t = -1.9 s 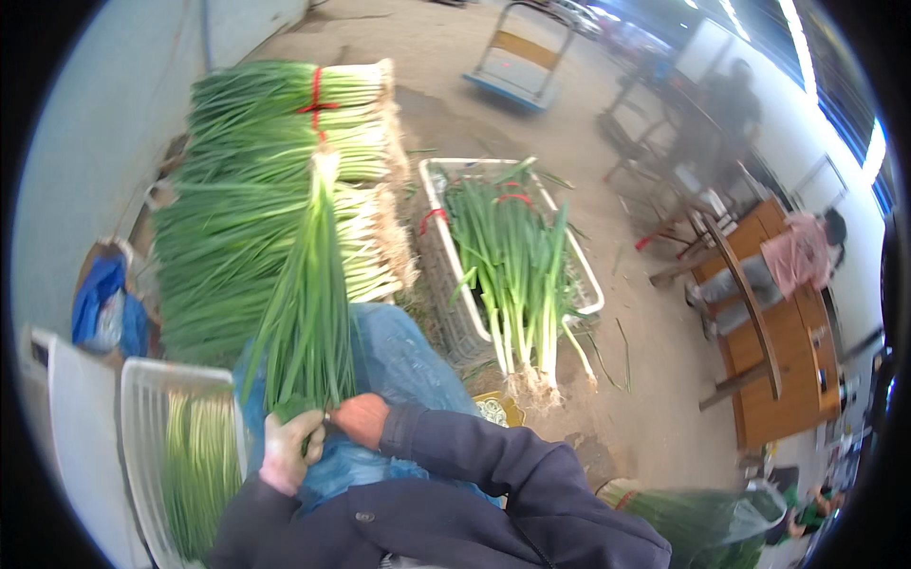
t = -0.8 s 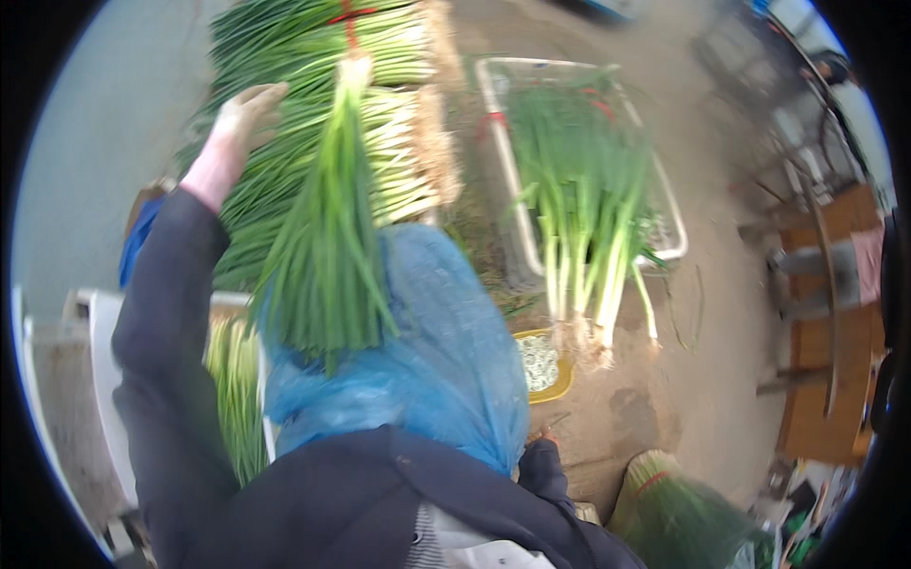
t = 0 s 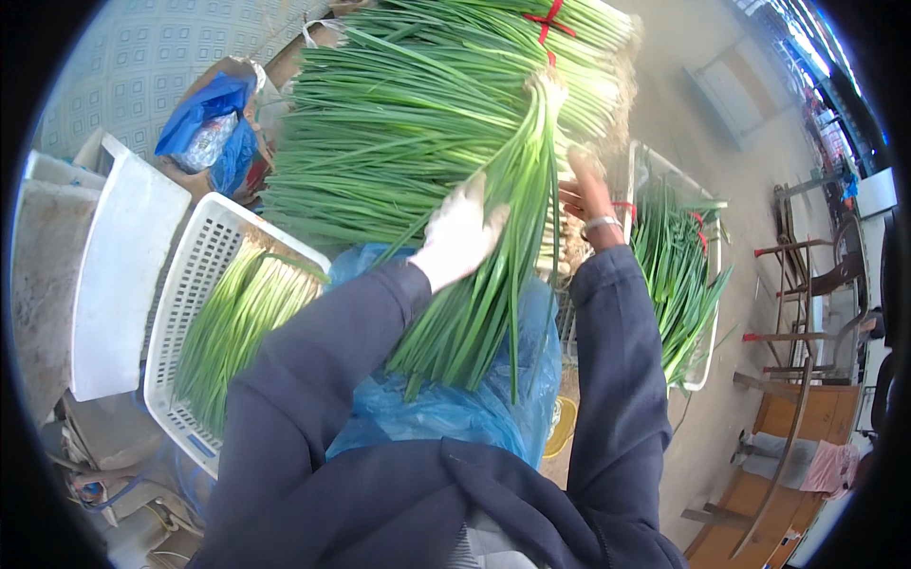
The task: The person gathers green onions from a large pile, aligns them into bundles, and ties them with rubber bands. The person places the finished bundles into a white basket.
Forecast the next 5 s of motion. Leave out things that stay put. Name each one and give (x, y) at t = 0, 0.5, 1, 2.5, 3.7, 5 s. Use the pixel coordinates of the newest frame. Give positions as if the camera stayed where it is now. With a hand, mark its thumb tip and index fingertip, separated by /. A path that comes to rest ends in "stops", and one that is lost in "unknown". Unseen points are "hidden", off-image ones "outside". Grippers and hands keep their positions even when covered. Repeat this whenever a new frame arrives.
banded bundle of green onions: (508, 242) (506, 228) (455, 153) outside (642, 558) (565, 548)
left hand: (501, 211)/(476, 177) (497, 155)/(477, 140) outside/(597, 2) unknown
right hand: (568, 155)/(573, 168) (546, 159)/(550, 157) (549, 106)/(569, 48) unknown

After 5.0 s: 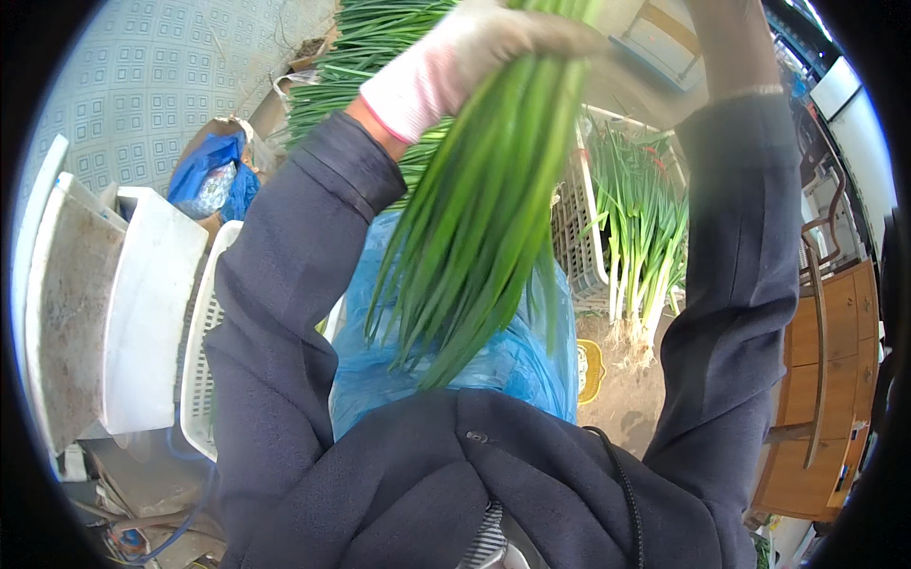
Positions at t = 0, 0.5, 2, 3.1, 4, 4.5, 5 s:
banded bundle of green onions: (512, 128) (444, 73) (246, 373) (290, 376) (290, 380) (295, 373) (301, 375)
long green onion leaf: hidden hidden (319, 267) (532, 157) (549, 143) (537, 143) (545, 142)
left hand: (605, 34)/(605, 25) outside (270, 363)/(257, 355) (351, 336)/(335, 335) (319, 406)/(295, 394) (363, 319)/(352, 314) (365, 317)/(350, 299)

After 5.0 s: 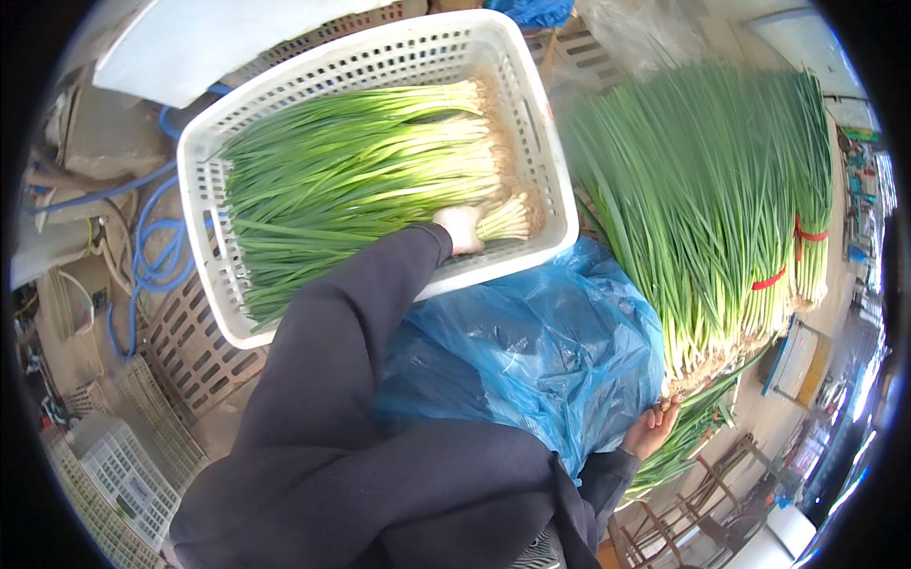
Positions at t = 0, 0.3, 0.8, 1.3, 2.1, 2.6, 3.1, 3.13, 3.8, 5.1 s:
banded bundle of green onions: (377, 239) (353, 247) (426, 244) stops
long green onion leaf: (722, 378) (717, 382) (707, 419) (695, 452) hidden hidden hidden hidden hidden hidden
bunch of slim green onions: hidden hidden hidden hidden (736, 282) (736, 282) (727, 272) (727, 273) (743, 293) (750, 297)
left hand: (481, 247)/(488, 211) (485, 220)/(474, 182) (335, 229)/(334, 205) (410, 117)/(413, 104) (685, 306)/(727, 299) (686, 308)/(731, 295) (684, 305)/(712, 294) (684, 305)/(711, 294) (716, 309)/(733, 299) (721, 314)/(738, 304)
right hand: (679, 409)/(676, 398) (679, 408)/(677, 395) (663, 409)/(662, 396) (646, 446)/(655, 436) (676, 379)/(697, 383) (647, 392)/(659, 389) (638, 398)/(644, 393) (638, 397)/(644, 393) (690, 360)/(698, 345) (707, 330)/(707, 320)

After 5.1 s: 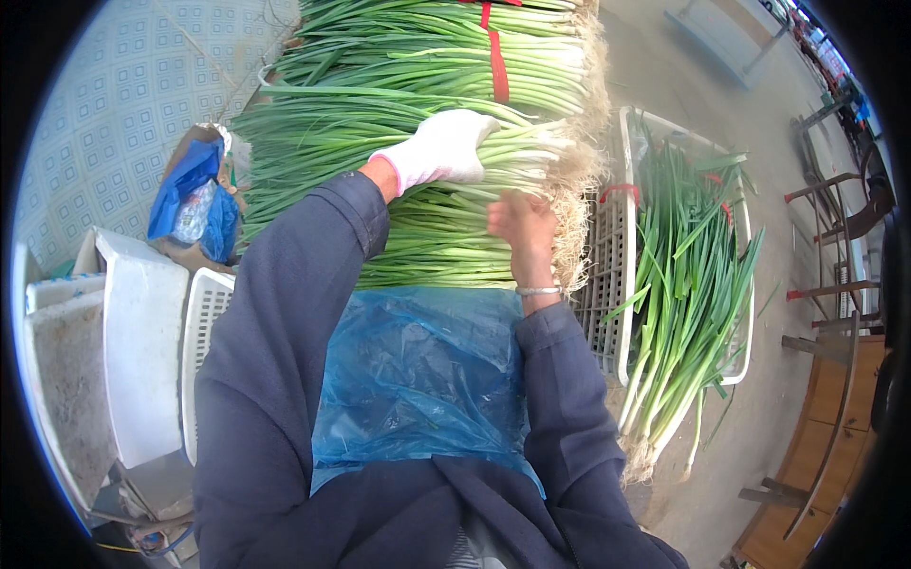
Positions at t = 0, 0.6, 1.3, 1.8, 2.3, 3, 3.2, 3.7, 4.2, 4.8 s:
bunch of slim green onions: (420, 147) (401, 152) (36, 234) (338, 418) (402, 399) (389, 408) (393, 411) (409, 415) (401, 411) (406, 402)
left hand: (479, 173)/(492, 134) (459, 173)/(469, 141) unknown
right hand: (513, 191)/(508, 183) (453, 201)/(459, 180) (452, 174)/(467, 142) (615, 259)/(617, 239) (597, 408)/(608, 378) (503, 441)/(506, 424) (487, 457)/(480, 438) (480, 470)/(483, 454) (505, 428)/(513, 421) (561, 413)/(565, 403)

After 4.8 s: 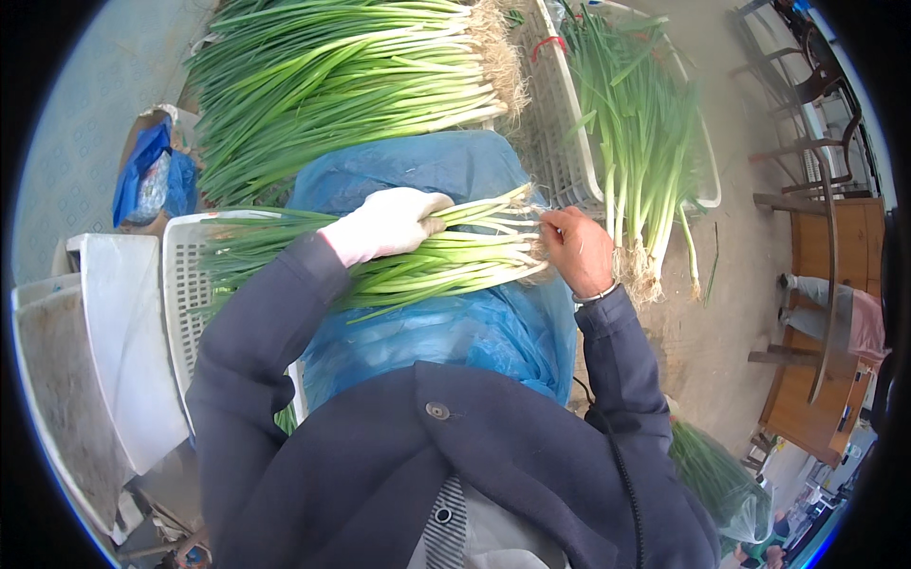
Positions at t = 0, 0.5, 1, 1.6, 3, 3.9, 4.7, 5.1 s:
bunch of slim green onions: (387, 253) (387, 260) (387, 259) (406, 256) (418, 255) (385, 277) (388, 268) (372, 271)
pair of thick green onions: hidden hidden hidden hidden (763, 222) (318, 229) (349, 227) (326, 252)
left hand: (444, 226)/(447, 211) (444, 225)/(439, 224) (453, 215)/(443, 218) (443, 239)/(451, 193) (516, 191)/(532, 153) (289, 241)/(302, 220) (346, 267)/(361, 209) (317, 246)/(320, 196)
right hand: (545, 226)/(546, 217) (525, 252)/(546, 233) (525, 218)/(531, 188) (562, 244)/(573, 227) (760, 278)/(755, 269) (679, 285)/(695, 268) (581, 334)/(591, 336) (564, 332)/(583, 328)

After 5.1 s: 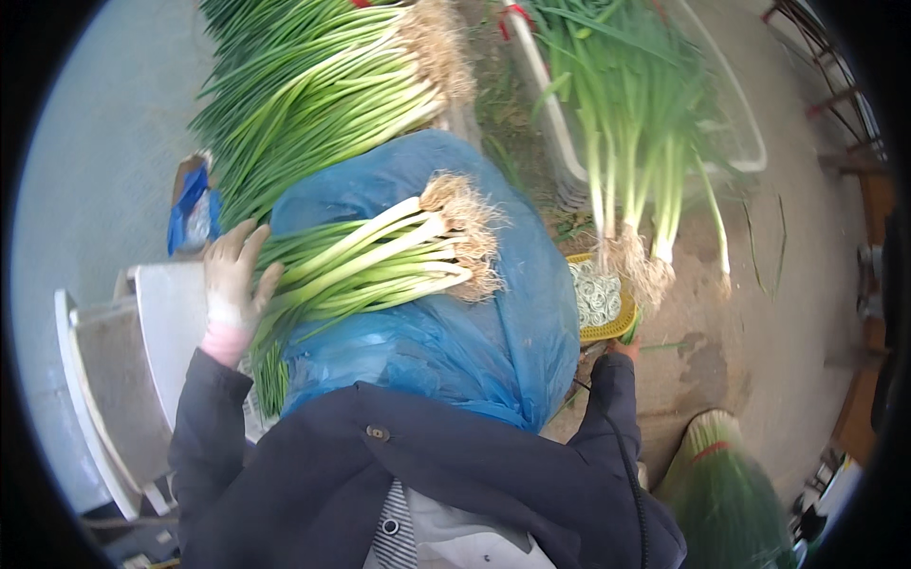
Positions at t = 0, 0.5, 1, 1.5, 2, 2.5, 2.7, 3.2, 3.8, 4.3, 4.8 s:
bunch of slim green onions: (342, 284) (360, 286) (352, 268) (377, 266) (377, 266) (377, 266) (377, 266) (377, 266) (361, 255) (365, 264) (367, 276)
pair of thick green onions: (335, 266) (362, 257) (367, 257) (384, 251) (384, 251) (384, 251) (384, 251) (384, 251) (383, 249) (387, 259) (390, 278)
single thick green onion: (632, 331) (618, 346) (616, 338) (682, 362) (702, 251) (212, 120) (170, 123) (108, 246) (294, 286) (303, 287) (315, 290)
narrow green leaf piece: hidden hidden hidden hidden (746, 273) (355, 153) (329, 29) (569, 132) hidden hidden hidden
left hand: (271, 269)/(261, 229) (339, 263)/(329, 212) (405, 277)/(411, 232) (395, 204)/(403, 168) (527, 132)/(557, 143) (125, 85)/(161, 35) (95, 113)/(111, 74) (51, 212)/(61, 190) (371, 271)/(372, 252) (408, 305)/(392, 215) (413, 301)/(404, 237)
right hand: (613, 336)/(635, 331) (613, 348)/(619, 349) (605, 332)/(610, 332) (658, 387)/(660, 382) (619, 359)/(631, 336) (376, 180)/(373, 179) (357, 102)/(350, 114) (612, 50)/(595, 63) (486, 194)/(486, 181) (458, 237)/(470, 206) (470, 215)/(476, 199)

